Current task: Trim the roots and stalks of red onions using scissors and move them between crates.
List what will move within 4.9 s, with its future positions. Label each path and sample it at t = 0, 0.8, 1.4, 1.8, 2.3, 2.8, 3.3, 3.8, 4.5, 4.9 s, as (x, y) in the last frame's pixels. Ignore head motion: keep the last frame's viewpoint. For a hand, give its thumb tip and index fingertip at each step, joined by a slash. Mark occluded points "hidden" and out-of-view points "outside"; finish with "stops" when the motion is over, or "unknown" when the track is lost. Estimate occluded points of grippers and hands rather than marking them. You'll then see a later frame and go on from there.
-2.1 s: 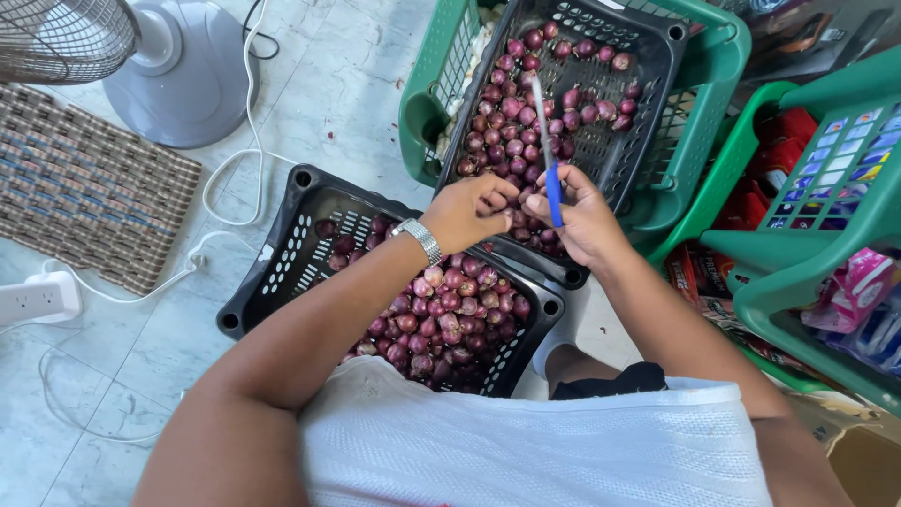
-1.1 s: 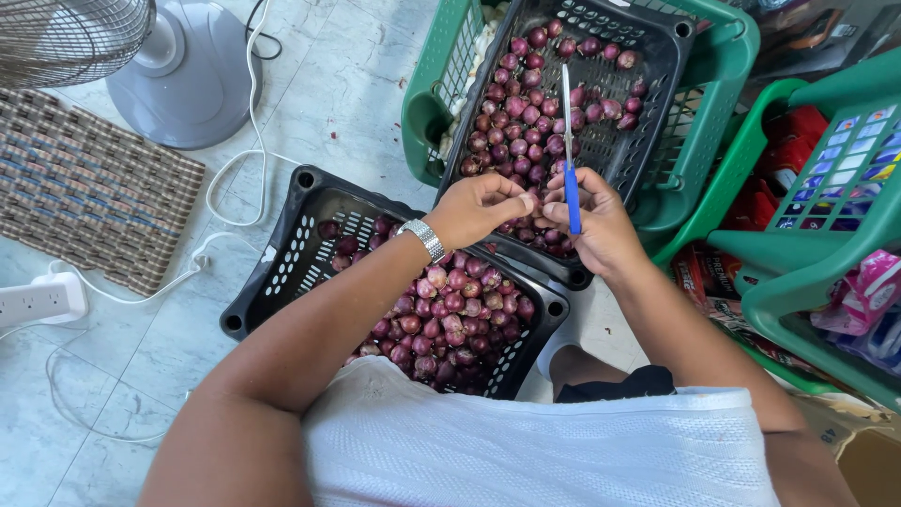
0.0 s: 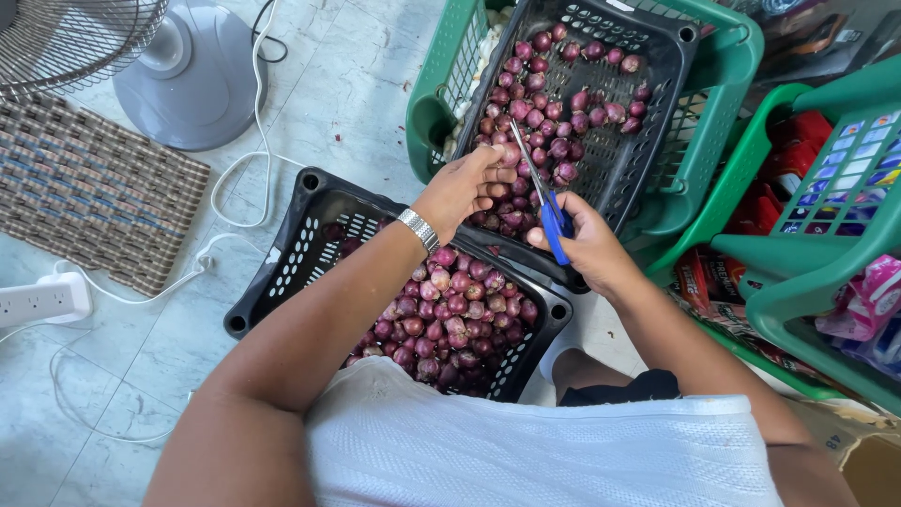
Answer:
blue-handled scissors: (542, 194) (540, 208) (544, 207) (576, 176) (532, 194) (540, 189) (565, 172) (560, 197) (545, 208) (547, 211)
small red onion: hidden hidden hidden hidden hidden (523, 221) (536, 218) (507, 162) (511, 168) (515, 171)
left hand: (496, 149)/(514, 160) (499, 159)/(510, 175) (496, 160)/(511, 178) (487, 279)/(489, 277) (514, 233)/(522, 207) (524, 245)/(522, 217) (536, 232)/(524, 214) (511, 165)/(506, 161) (507, 165)/(518, 178) (510, 165)/(523, 179)
right hand: (530, 236)/(544, 219) (527, 242)/(544, 234) (533, 241)/(550, 239) (565, 224)/(586, 193) (551, 230)/(555, 194) (554, 222)/(559, 200) (549, 214)/(561, 193) (552, 228)/(556, 220) (539, 244)/(545, 228) (537, 246)/(546, 239)

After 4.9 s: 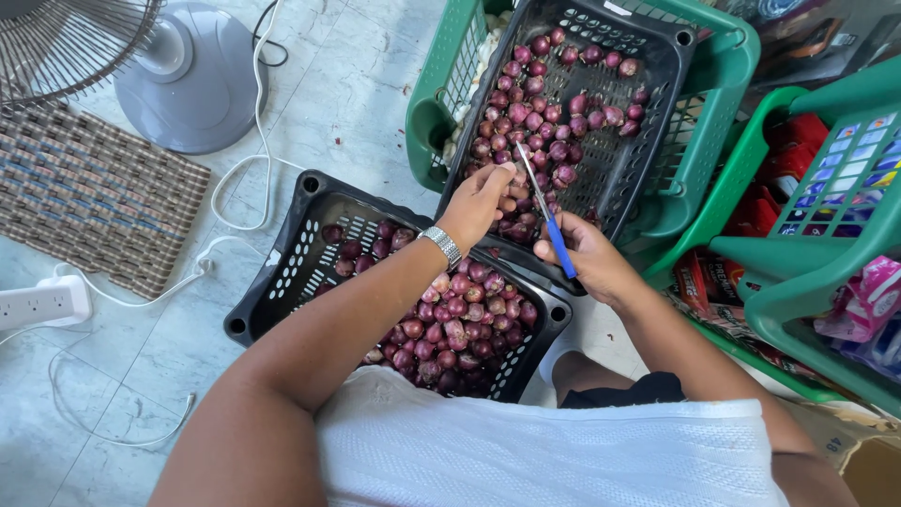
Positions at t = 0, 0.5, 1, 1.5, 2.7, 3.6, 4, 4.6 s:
blue-handled scissors: (546, 213) (551, 225) (545, 230) (547, 230) (547, 216) (623, 154) (611, 141) (580, 119)
small red onion: (514, 173) (517, 186) (516, 198) (520, 198) (525, 212) hidden hidden hidden
left hand: (509, 167)/(522, 182) (515, 180)/(524, 194) (517, 193)/(521, 204) (525, 197)/(520, 208) (526, 216)/(529, 210) (502, 230)/(504, 206) (491, 233)/(494, 200) (494, 235)/(495, 206)
right hand: (537, 247)/(545, 240) (540, 257)/(551, 253) (538, 255)/(548, 255) (537, 256)/(550, 256) (545, 260)/(557, 233) (614, 160)/(599, 173) (603, 143)/(591, 162) (569, 124)/(567, 141)

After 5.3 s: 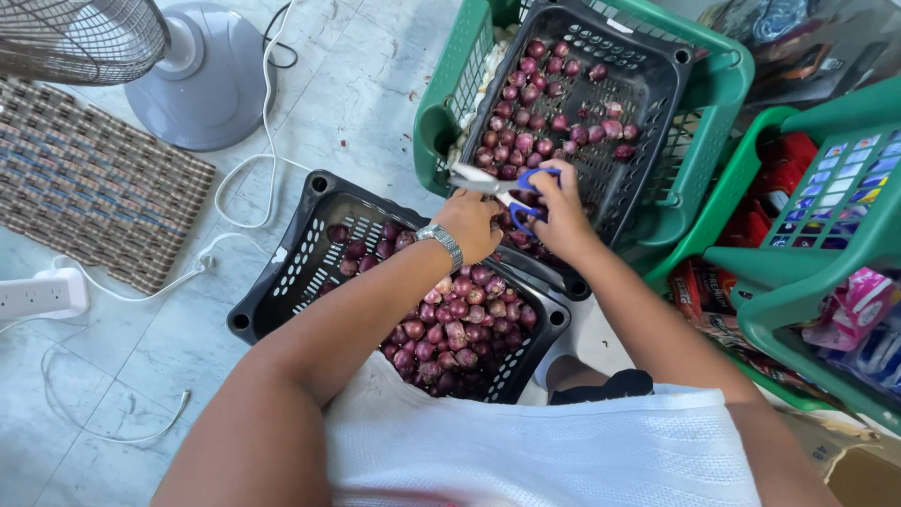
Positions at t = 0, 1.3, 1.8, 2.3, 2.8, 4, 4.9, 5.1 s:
blue-handled scissors: (504, 190) (547, 175) (641, 189) outside outside (624, 226) (607, 226) (607, 228)
small red onion: hidden hidden (625, 229) (801, 309) (735, 343) (547, 148) (560, 184) (557, 184)
left hand: (497, 233)/(497, 214) (502, 221)/(518, 203) (551, 212)/(566, 189) (710, 273)/(748, 228) (620, 266)/(659, 213) (559, 172)/(537, 121) (571, 204)/(557, 164) (566, 203)/(553, 164)
right hand: (529, 218)/(526, 180) (541, 209)/(553, 197) (622, 237)/(641, 217) (826, 361)/outside (765, 363)/(815, 330) (610, 286)/(624, 269) (593, 279)/(614, 275) (590, 283)/(612, 273)

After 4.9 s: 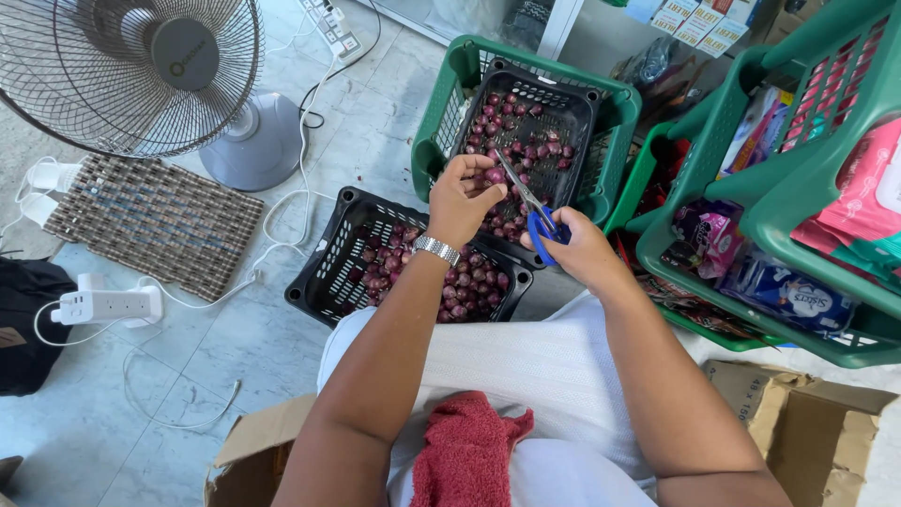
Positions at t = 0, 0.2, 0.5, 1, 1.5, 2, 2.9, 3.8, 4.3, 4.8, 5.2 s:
blue-handled scissors: (528, 200) (529, 202) (528, 205) (525, 218) (535, 210) (555, 137) (518, 182) (497, 171) (506, 167) stops
small red onion: hidden hidden hidden hidden hidden hidden hidden (494, 204) (496, 199) (497, 192) (485, 183)
left hand: (503, 189)/(491, 163) (502, 190)/(490, 165) (504, 193)/(491, 169) (502, 203)/(494, 182) (469, 217)/(466, 206) (476, 204)/(465, 189) (476, 225)/(479, 218) (491, 214)/(491, 195) (486, 206)/(484, 194) (490, 203)/(493, 182) (487, 189)/(481, 178)
right hand: (524, 237)/(540, 236) (522, 240)/(540, 236) (524, 240)/(538, 238) (519, 246)/(536, 247) (526, 239)/(547, 240) (546, 171)/(559, 165) (530, 213)/(529, 191) (495, 203)/(501, 192) (501, 197)/(508, 191) (507, 187)/(499, 190) (506, 185)/(501, 188)

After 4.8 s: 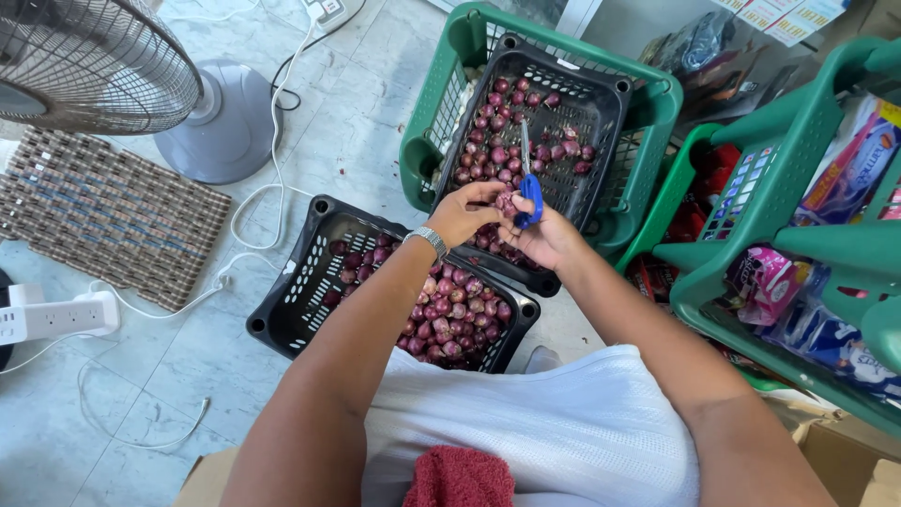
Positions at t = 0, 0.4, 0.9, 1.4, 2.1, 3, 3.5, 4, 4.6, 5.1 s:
blue-handled scissors: (528, 175) (527, 180) (486, 215) (488, 219) (487, 216) (492, 222) (495, 215) (490, 216) (508, 207) (540, 176)
small red onion: (507, 203) (493, 192) (438, 162) (439, 164) (446, 170) (460, 179) (461, 177) (464, 189) (455, 286) hidden
left hand: (499, 215)/(502, 188) (495, 201)/(489, 183) (451, 176)/(429, 152) (455, 177)/(429, 155) (463, 186)/(436, 162) (473, 194)/(449, 172) (468, 188)/(452, 168) (463, 173)/(470, 180) (464, 274)/(456, 284) (457, 217)/(455, 200)
right hand: (519, 198)/(509, 200) (518, 198)/(512, 199) (479, 258)/(495, 245) (478, 263)/(496, 241) (476, 261)/(495, 238) (474, 257)/(497, 246) (478, 254)/(499, 246) (475, 255)/(493, 245) (495, 257)/(521, 226) (550, 220)/(556, 190)

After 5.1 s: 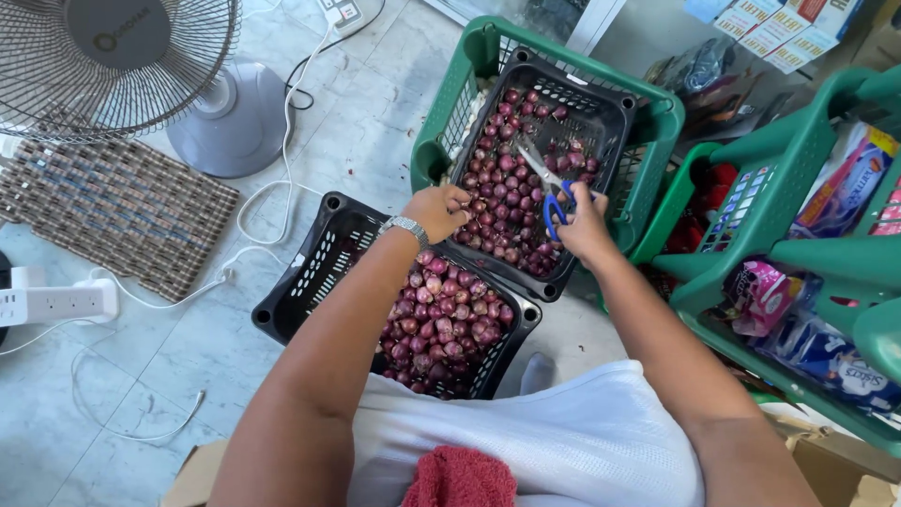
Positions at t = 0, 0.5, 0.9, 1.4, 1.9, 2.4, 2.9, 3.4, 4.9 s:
blue-handled scissors: (548, 180) (508, 233) (494, 245) (497, 242) (487, 236) (502, 237) (526, 207) (538, 176) (614, 248)
small red onion: hidden hidden hidden hidden hidden hidden hidden (528, 215) (598, 317)
left hand: (466, 216)/(464, 199) (482, 241)/(482, 224) (483, 250)/(484, 231) (483, 252)/(481, 235) (512, 253)/(514, 239) (549, 290)/(552, 272) (542, 291)/(546, 271) (514, 234)/(512, 223) (592, 334)/(596, 287)
right hand: (555, 224)/(562, 195) (538, 252)/(531, 222) (521, 266)/(513, 235) (520, 264)/(518, 243) (514, 262)/(518, 247) (526, 245)/(523, 240) (532, 236)/(533, 226) (538, 216)/(533, 201) (601, 319)/(614, 300)

